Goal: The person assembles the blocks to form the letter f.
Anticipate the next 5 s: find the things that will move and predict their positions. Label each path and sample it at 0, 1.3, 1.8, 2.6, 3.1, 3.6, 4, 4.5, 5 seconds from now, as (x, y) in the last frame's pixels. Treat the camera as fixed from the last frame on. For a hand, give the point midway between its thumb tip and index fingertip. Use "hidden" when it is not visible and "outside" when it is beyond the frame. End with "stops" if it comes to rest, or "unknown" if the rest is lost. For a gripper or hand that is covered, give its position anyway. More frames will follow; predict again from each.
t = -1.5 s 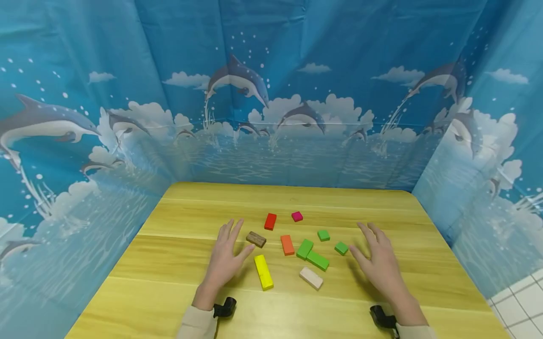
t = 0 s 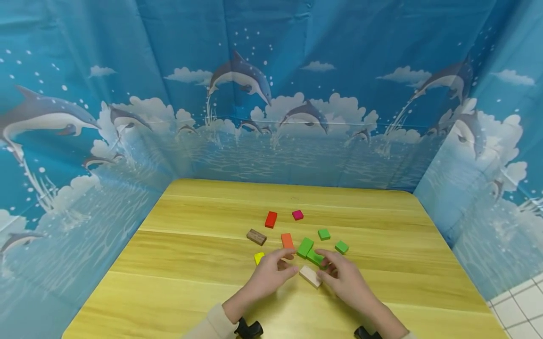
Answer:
pale wooden block: (311, 276) (306, 281) (300, 284) stops
long yellow block: (260, 259) (260, 259) (260, 259) (260, 259) (260, 259) (260, 259) (260, 266) (260, 275) (260, 273)
left hand: (307, 259) (310, 272) (305, 276) (308, 281) (308, 283) (306, 279) (293, 265) (277, 262) (274, 268)
right hand: (324, 263) (314, 275) (308, 280) (325, 256) stops

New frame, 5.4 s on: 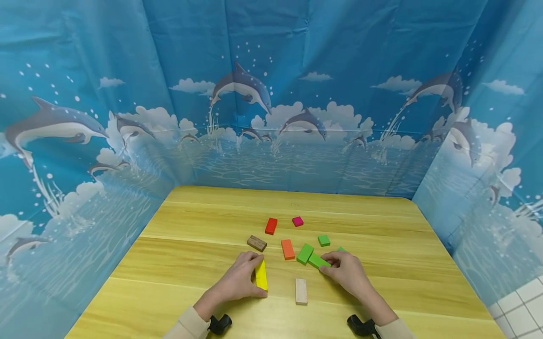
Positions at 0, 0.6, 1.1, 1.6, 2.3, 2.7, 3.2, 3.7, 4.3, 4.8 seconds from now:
long yellow block: (261, 275) (275, 271) (292, 268) (297, 260) (301, 264) stops
orange block: (288, 250) (288, 250) (292, 246) (297, 239) (292, 237) stops
left hand: (275, 273) (289, 269) (306, 265) (311, 260) (314, 261) (314, 262) (312, 271) (312, 283) stops
right hand: (329, 264) (329, 263) (329, 263) (329, 264) (330, 263) (330, 263) (330, 263) (329, 263) (325, 257) (323, 251)

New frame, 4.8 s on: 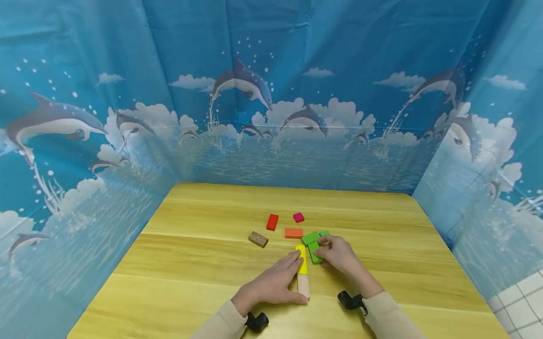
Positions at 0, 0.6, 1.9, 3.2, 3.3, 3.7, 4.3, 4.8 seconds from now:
long green block: (315, 252) (310, 241) (299, 236) stops
right hand: (324, 247) (319, 235) (308, 233) stops

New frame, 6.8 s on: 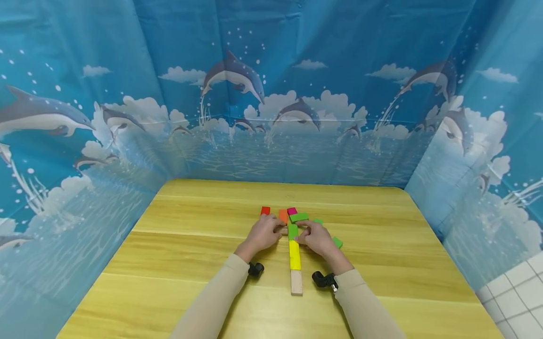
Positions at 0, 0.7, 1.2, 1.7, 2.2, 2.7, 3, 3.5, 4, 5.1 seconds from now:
left hand: (292, 231) (293, 228) (294, 229) (295, 229) (298, 238) (305, 251) (305, 253) unknown
right hand: (304, 231) (303, 230) (303, 231) (307, 225) (307, 211) (295, 208) (290, 211) (288, 213) (289, 213) (303, 205)

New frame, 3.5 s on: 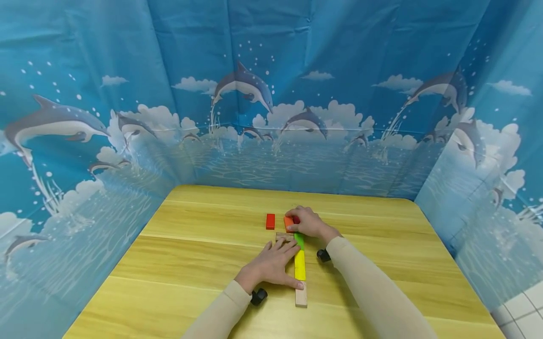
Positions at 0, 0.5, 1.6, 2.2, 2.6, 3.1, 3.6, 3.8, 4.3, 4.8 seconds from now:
orange block: (289, 224) (290, 223) (301, 220) (314, 233) (313, 235) stops
right hand: (294, 221) (295, 221) (309, 213) (325, 227) (326, 230) (325, 232) (324, 234) (324, 235) (323, 237) (323, 232)

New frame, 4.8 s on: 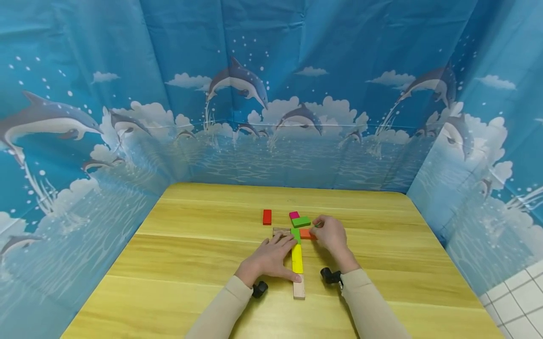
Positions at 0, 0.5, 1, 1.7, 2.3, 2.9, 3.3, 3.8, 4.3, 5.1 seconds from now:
right hand: (319, 227) (316, 216) (311, 218) (312, 220) (314, 217) (311, 210) (310, 212) (304, 213) (300, 214) (300, 216)

